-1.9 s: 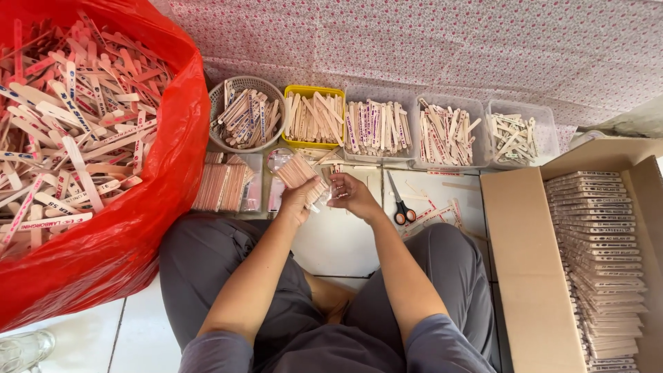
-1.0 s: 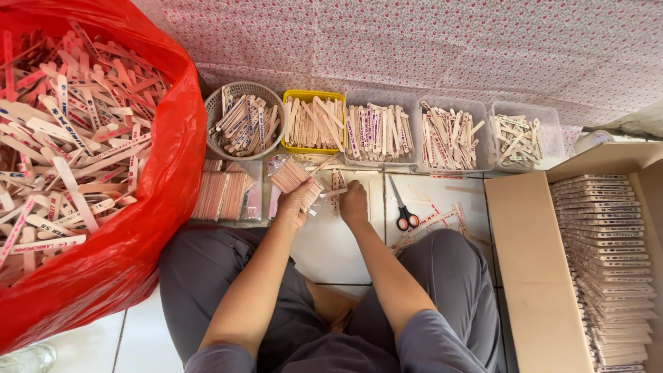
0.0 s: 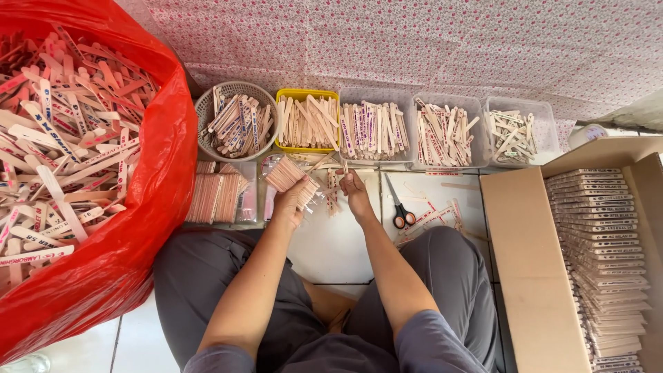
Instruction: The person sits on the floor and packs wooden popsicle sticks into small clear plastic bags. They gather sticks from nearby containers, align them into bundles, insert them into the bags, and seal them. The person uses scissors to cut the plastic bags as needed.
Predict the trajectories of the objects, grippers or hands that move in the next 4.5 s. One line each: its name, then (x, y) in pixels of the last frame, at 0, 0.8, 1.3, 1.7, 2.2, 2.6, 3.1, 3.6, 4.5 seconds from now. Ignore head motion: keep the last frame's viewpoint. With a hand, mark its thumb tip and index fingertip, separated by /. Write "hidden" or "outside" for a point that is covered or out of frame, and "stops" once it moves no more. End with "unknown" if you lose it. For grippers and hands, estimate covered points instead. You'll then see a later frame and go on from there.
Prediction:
printed wooden popsicle stick: (345, 168) (352, 179) (352, 176) (357, 181) (342, 174) (313, 197) (314, 191) (307, 197) (317, 199)
right hand: (349, 172)/(336, 174) (357, 174)/(350, 190) (355, 177)/(344, 183) (352, 174)/(345, 183) (346, 175)/(334, 184) (319, 204)/(322, 207) (322, 198)/(328, 199) (313, 206)/(320, 206) (329, 220)/(320, 197)

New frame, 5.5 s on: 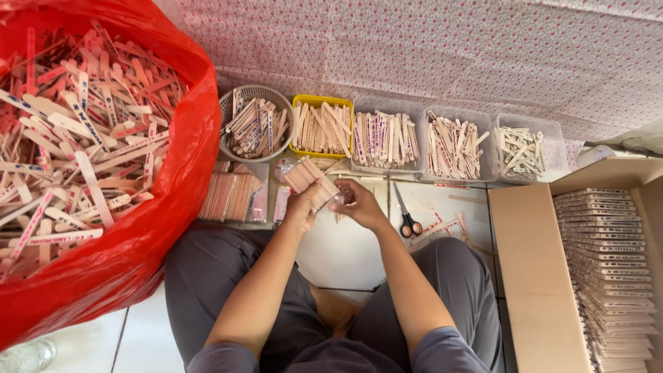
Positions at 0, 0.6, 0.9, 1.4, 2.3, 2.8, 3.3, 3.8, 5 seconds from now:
clear plastic bag of popsicle sticks: (311, 181) (295, 179) (297, 181) (297, 181) (293, 182) (294, 182) (295, 182) (296, 182) (302, 176)
plain wooden popsicle stick: hidden hidden hidden hidden (349, 136) (335, 133) (344, 130) (345, 140) (341, 195)
left hand: (321, 178)/(315, 180) (301, 167)/(297, 178) (301, 170)/(297, 181) (302, 168)/(299, 179) (298, 172)/(296, 185) (299, 171)/(297, 184) (301, 173)/(299, 185) (301, 172)/(298, 185) (311, 183)/(309, 177)
right hand: (330, 211)/(337, 185) (317, 139)/(320, 141) (308, 145)/(325, 141) (325, 140)/(329, 143) (345, 145)/(343, 143) (339, 150)/(335, 140) (332, 151)/(342, 146) (334, 149)/(343, 147) (367, 207)/(378, 210)

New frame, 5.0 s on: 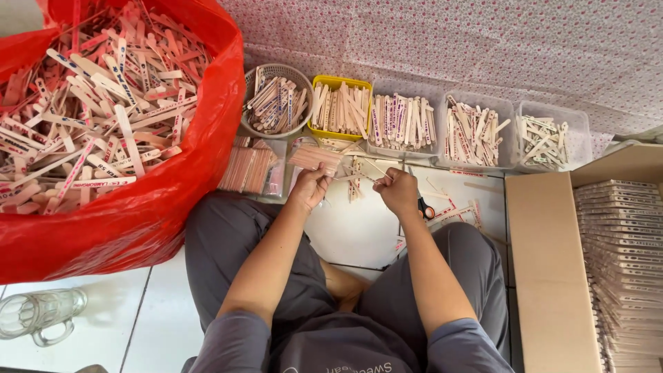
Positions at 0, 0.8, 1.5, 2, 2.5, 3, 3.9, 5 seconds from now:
clear plastic bag of popsicle sticks: (315, 159) (313, 159) (321, 160) (331, 162) (302, 160) (306, 160) (332, 171) (308, 168)
plain wooden popsicle stick: (403, 164) (373, 173) (362, 174) (361, 159) (350, 176) (346, 177) hidden hidden
left hand: (323, 165)/(322, 160) (321, 166)/(319, 160) (329, 169)/(326, 162) (343, 172)/(342, 166) (313, 157)/(312, 159) (318, 157)/(317, 159) (350, 176)/(342, 170) (320, 163)/(304, 164)
right hand: (376, 188)/(387, 190) (372, 194)/(381, 193) (360, 194)/(371, 192) (346, 189)/(364, 182) (368, 183)/(369, 193) (359, 178)/(361, 183) (369, 160)/(356, 154) (370, 186)/(370, 180)

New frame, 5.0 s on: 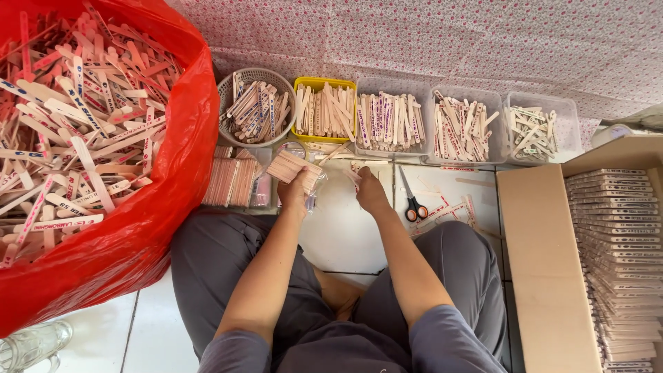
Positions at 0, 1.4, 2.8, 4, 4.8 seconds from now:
printed wooden popsicle stick: (352, 176) (349, 166) (322, 180) stops
right hand: (360, 187)/(360, 180) (356, 163)/(340, 170) (327, 188)/(326, 186) (330, 184)/(336, 189) (333, 186)/(339, 191)

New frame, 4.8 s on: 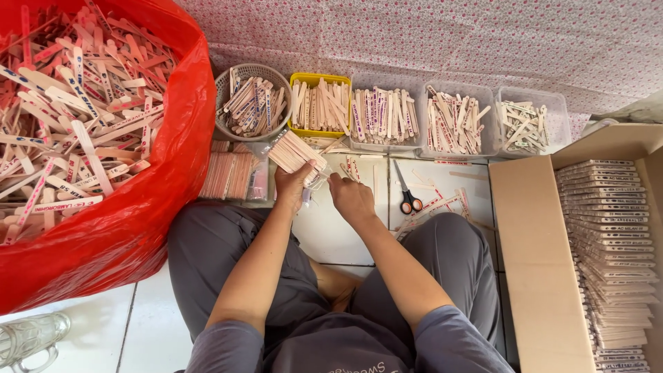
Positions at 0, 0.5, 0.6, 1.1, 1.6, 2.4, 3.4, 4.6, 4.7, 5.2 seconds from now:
clear plastic bag of popsicle sticks: (296, 155) (302, 153) (301, 153) (299, 155) (298, 156) (290, 156) (313, 169) (300, 171) (301, 169) (294, 163)
printed wooden popsicle stick: hidden hidden hidden hidden hidden hidden (351, 168) (352, 167) (353, 166) (323, 180)
left hand: (316, 162)/(297, 153) (321, 168)/(304, 154) (319, 167)/(303, 154) (320, 169)/(302, 154) (320, 168)/(301, 155) (308, 156)/(293, 151) (322, 163)/(311, 167) (309, 163)/(297, 163) (310, 161)/(298, 162) (308, 155)/(292, 155)
right hand: (331, 181)/(337, 186) (335, 183)/(341, 188) (332, 184)/(338, 189) (329, 186)/(335, 190) (329, 185)/(335, 188) (336, 191)/(328, 175) (318, 191)/(321, 179) (359, 179)/(360, 171) (361, 181)/(361, 173) (332, 189)/(331, 191)

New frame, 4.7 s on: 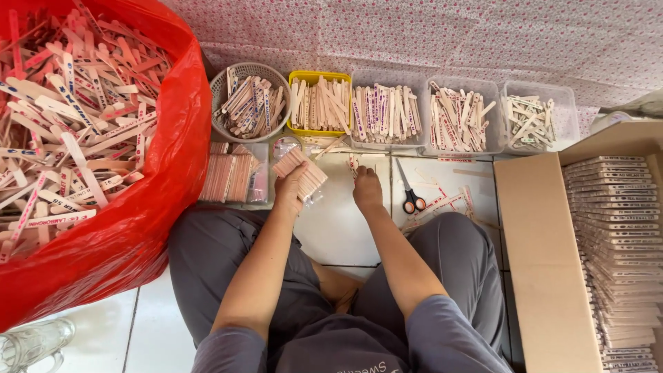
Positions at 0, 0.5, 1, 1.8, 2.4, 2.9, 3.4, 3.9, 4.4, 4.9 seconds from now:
clear plastic bag of popsicle sticks: (299, 172) (292, 167) (287, 166) (303, 166) (305, 169) (306, 169) (310, 170) (312, 172) (314, 169) (298, 167)
printed wooden popsicle stick: (353, 167) (321, 184) (314, 187) (321, 184) (324, 183) hidden hidden hidden hidden hidden
left hand: (308, 164)/(296, 164) (306, 158)/(290, 157) (301, 161)/(285, 155) (321, 166)/(306, 157) (324, 170)/(306, 161) (321, 167)/(309, 161) (327, 174)/(319, 165) (328, 171)/(325, 171) (328, 170)/(322, 167) (308, 162)/(299, 164)
right hand: (361, 182)/(361, 174) (331, 192)/(331, 195) (326, 194)/(325, 196) (330, 193)/(331, 196) (332, 190)/(335, 192) (329, 194)/(335, 192) (324, 190)/(330, 162) (331, 183)/(332, 165) (323, 188)/(333, 162) (362, 180)/(368, 177)

